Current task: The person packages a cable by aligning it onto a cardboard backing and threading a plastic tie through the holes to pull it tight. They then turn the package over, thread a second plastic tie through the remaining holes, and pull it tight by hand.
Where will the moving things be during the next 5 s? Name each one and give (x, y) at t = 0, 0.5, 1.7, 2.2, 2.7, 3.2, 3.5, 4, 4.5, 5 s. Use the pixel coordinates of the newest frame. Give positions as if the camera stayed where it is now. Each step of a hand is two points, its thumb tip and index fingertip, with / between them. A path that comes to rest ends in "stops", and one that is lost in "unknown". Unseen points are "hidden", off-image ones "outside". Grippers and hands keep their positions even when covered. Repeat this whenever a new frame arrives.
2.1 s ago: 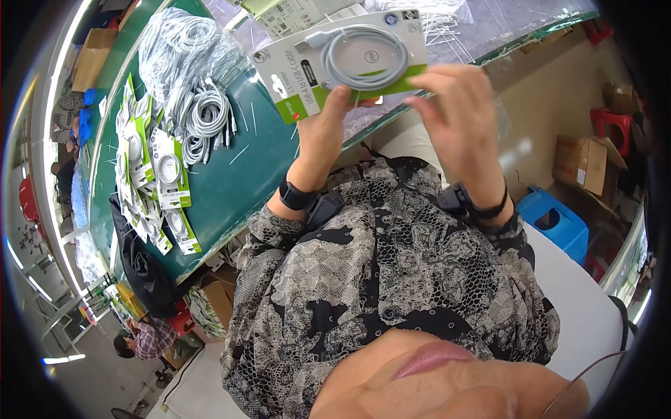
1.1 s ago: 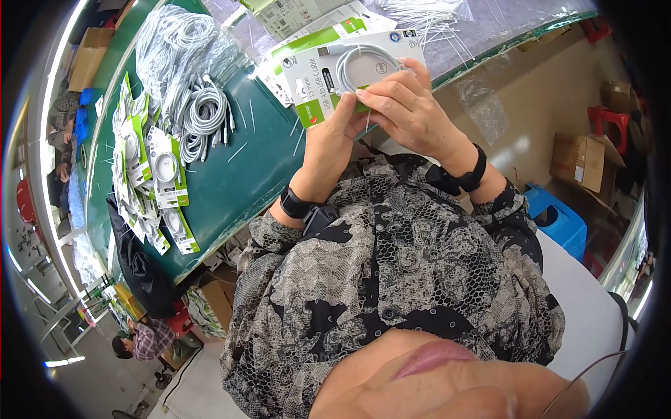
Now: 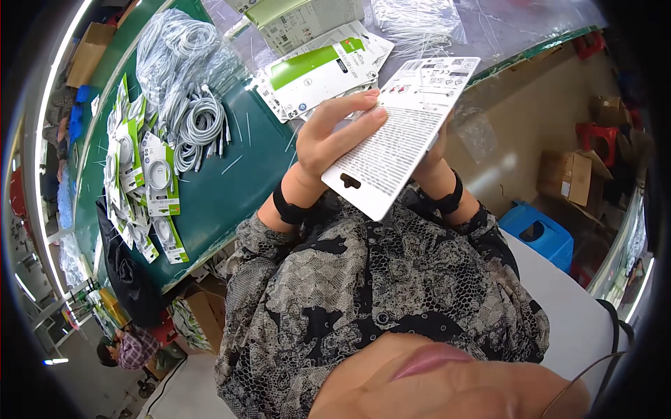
green and white cardboard backing card: (404, 131) (423, 151) (356, 89) (352, 86) (354, 99) (356, 95) (375, 122) (409, 154) stops
coiled white USB cable: hidden hidden (386, 87) (382, 87) (384, 93) (385, 92) (400, 113) hidden hidden hidden
white plastic zip tie: hidden hidden (397, 113) (391, 116) (385, 117) (385, 118) (398, 133) hidden hidden hidden
left hand: (383, 136)/(384, 111) (393, 147)/(406, 128) (357, 112)/(355, 94) (355, 111)/(347, 93) (357, 118)/(344, 93) (351, 122)/(344, 102) (365, 129)/(358, 105) (385, 152)/(389, 134) (384, 151)/(391, 133) (388, 154)/(395, 139)
right hand: (385, 119)/(390, 104) (400, 135)/(382, 109) (409, 116)/(412, 102) (402, 120)/(409, 109) (399, 120)/(403, 110) (398, 122)/(401, 112) (400, 124)/(404, 114) (414, 138)/(415, 115) (415, 143)/(415, 119) (409, 146)/(413, 121)

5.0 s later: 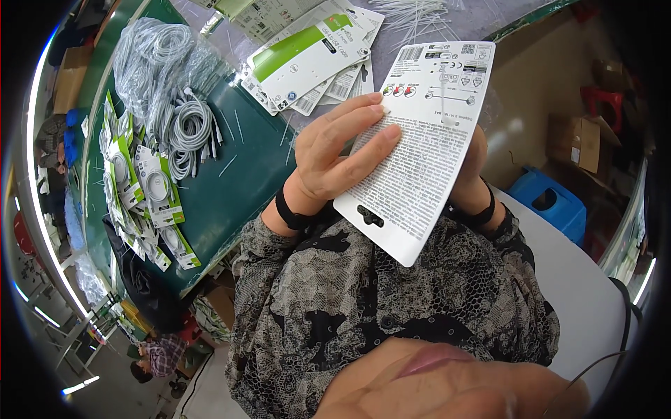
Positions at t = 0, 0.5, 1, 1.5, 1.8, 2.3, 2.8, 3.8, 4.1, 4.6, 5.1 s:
green and white cardboard backing card: (418, 147) (417, 147) (416, 148) (341, 80) (337, 70) (392, 133) (398, 135) (404, 144) (406, 144) (353, 116) (319, 63)
coiled white USB cable: hidden hidden hidden (373, 78) (362, 71) hidden hidden hidden hidden (384, 99) (335, 57)
white plastic zip tie: hidden hidden hidden (381, 118) (374, 115) hidden hidden hidden hidden hidden (356, 98)
right hand: (415, 133)/(417, 105) (418, 133)/(421, 107) (417, 126)/(416, 105) (393, 112)/(395, 102) (384, 103)/(384, 94) (396, 112)/(397, 97) (398, 118)/(400, 91) (398, 134)/(404, 105) (393, 139)/(398, 107) (379, 116)/(386, 98) (375, 91)/(372, 82)

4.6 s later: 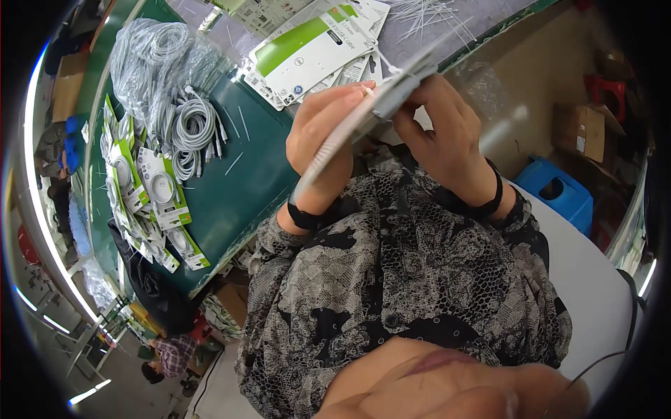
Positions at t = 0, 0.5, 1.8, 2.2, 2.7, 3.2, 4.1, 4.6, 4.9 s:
green and white cardboard backing card: (367, 110) (328, 55) (344, 83) (405, 135) (408, 128) (412, 130) (371, 104) (380, 83) (359, 64)
coiled white USB cable: (398, 92) (344, 48) (374, 70) hidden hidden hidden (399, 83) (393, 82) (374, 61)
white plastic zip tie: hidden (370, 92) (369, 104) hidden hidden hidden (381, 118) (381, 126) (374, 92)
left hand: (368, 121)/(357, 99) (318, 83)/(324, 57) (348, 106)/(320, 79) (388, 141)/(380, 118) (388, 132)/(386, 112) (392, 136)/(394, 111) (357, 125)/(349, 101) (354, 104)/(369, 87) (335, 91)/(352, 73)
right hand: (394, 110)/(401, 91) (390, 84)/(387, 74) (389, 95)/(385, 85) (401, 117)/(399, 88) (395, 125)/(398, 92) (400, 123)/(406, 96) (422, 102)/(427, 76) (429, 97)/(402, 66) (403, 77)/(383, 66)

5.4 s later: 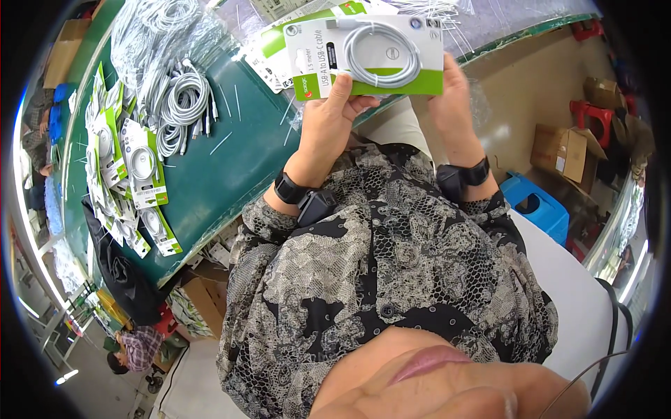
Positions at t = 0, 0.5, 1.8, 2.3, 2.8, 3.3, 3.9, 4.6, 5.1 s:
green and white cardboard backing card: (364, 57) (370, 61) (358, 62) (374, 72) (379, 74) (385, 75) (374, 61) (384, 62) (351, 66)
coiled white USB cable: (381, 54) (394, 64) (379, 66) (380, 74) (394, 71) (397, 71) (383, 57) (399, 57) (378, 80)
white plastic zip tie: (376, 81) (386, 86) hidden (374, 98) (382, 92) (378, 92) (373, 79) (392, 83) (360, 100)
left hand: (341, 75)/(358, 66) (353, 80)/(365, 70) (365, 85)/(369, 80) (360, 88)/(371, 79) (350, 87)/(369, 92) (336, 72)/(367, 84) (334, 74)/(363, 83) (349, 81)/(376, 91) (322, 74)/(333, 77)
right hand: (410, 73)/(407, 60) (410, 62)/(421, 29) (387, 99)/(380, 78) (405, 95)/(407, 64) (386, 98)/(380, 71) (389, 92)/(383, 69) (382, 89)/(369, 82) (401, 75)/(398, 57) (406, 61)/(398, 43)

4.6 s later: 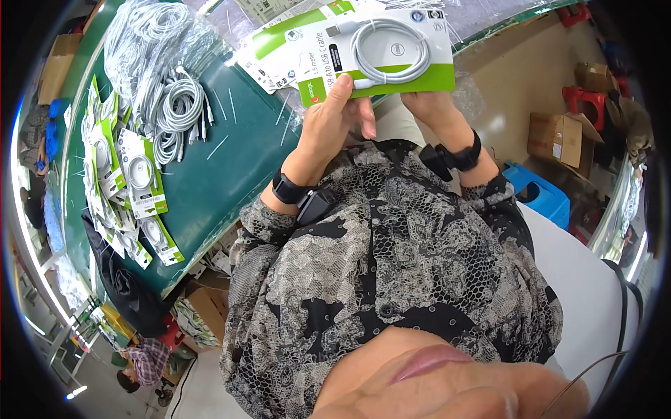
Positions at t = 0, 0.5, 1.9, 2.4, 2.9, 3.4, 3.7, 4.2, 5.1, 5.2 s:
green and white cardboard backing card: (375, 57) (344, 62) (350, 36) (357, 40) (352, 42) (336, 44) (341, 42) (342, 46) (325, 20) (323, 21)
coiled white USB cable: (390, 51) (371, 75) (353, 57) (357, 62) (355, 56) (342, 59) (347, 60) (347, 62) hidden hidden
white plastic zip tie: (385, 78) (355, 96) hidden hidden (336, 63) (323, 69) (327, 67) (326, 69) hidden hidden
white plastic zip tie: hidden hidden hidden hidden hidden (397, 25) (395, 26) (399, 7) (364, 38) (357, 41)
left hand: (343, 77)/(370, 86) (316, 71)/(326, 75) (367, 71)/(359, 54) (370, 76)/(362, 58) (356, 71)/(352, 54) (344, 76)/(339, 58) (349, 75)/(345, 58) (348, 78)/(344, 62) (318, 48)/(331, 40) (319, 49)/(328, 42)
right hand: (394, 69)/(389, 51) (397, 54)/(388, 38) (355, 59)/(352, 47) (358, 59)/(354, 43) (406, 29)/(408, 19) (411, 19)/(418, 15) (405, 22)/(414, 18) (404, 3)/(410, 3) (392, 39)/(388, 34) (387, 40)/(384, 33)

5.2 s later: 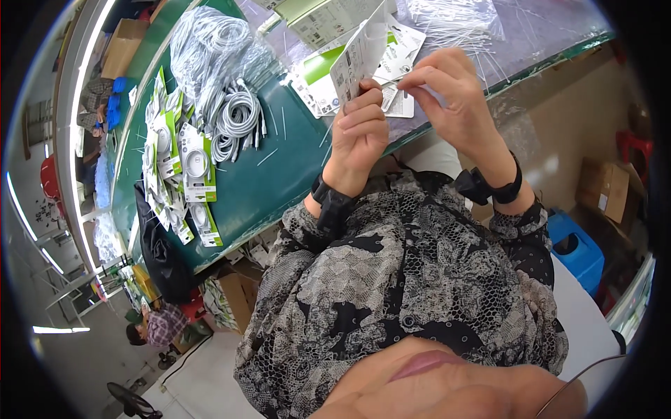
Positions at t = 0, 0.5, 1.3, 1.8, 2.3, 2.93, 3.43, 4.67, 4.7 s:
green and white cardboard backing card: (359, 61) (353, 61) (360, 63) (379, 68) (370, 67) (366, 58) (436, 118) (365, 56) (366, 57)
white plastic zip tie: (386, 84) (370, 87) (373, 88) (389, 96) (405, 105) (396, 99) (362, 94) (391, 111) (392, 111)
left hand: (355, 86)/(362, 82) (354, 88)/(356, 84) (356, 88)/(362, 86) (368, 87)/(389, 75) (376, 90)/(381, 75) (380, 104)/(372, 89) (379, 107)/(378, 94) (383, 108)/(364, 89) (383, 108)/(363, 90)
right hand: (415, 83)/(410, 77) (397, 90)/(393, 83) (397, 91)/(394, 85) (418, 96)/(412, 84) (419, 108)/(413, 103) (402, 112)/(400, 93) (420, 128)/(412, 105) (406, 107)/(402, 98) (407, 107)/(403, 99)

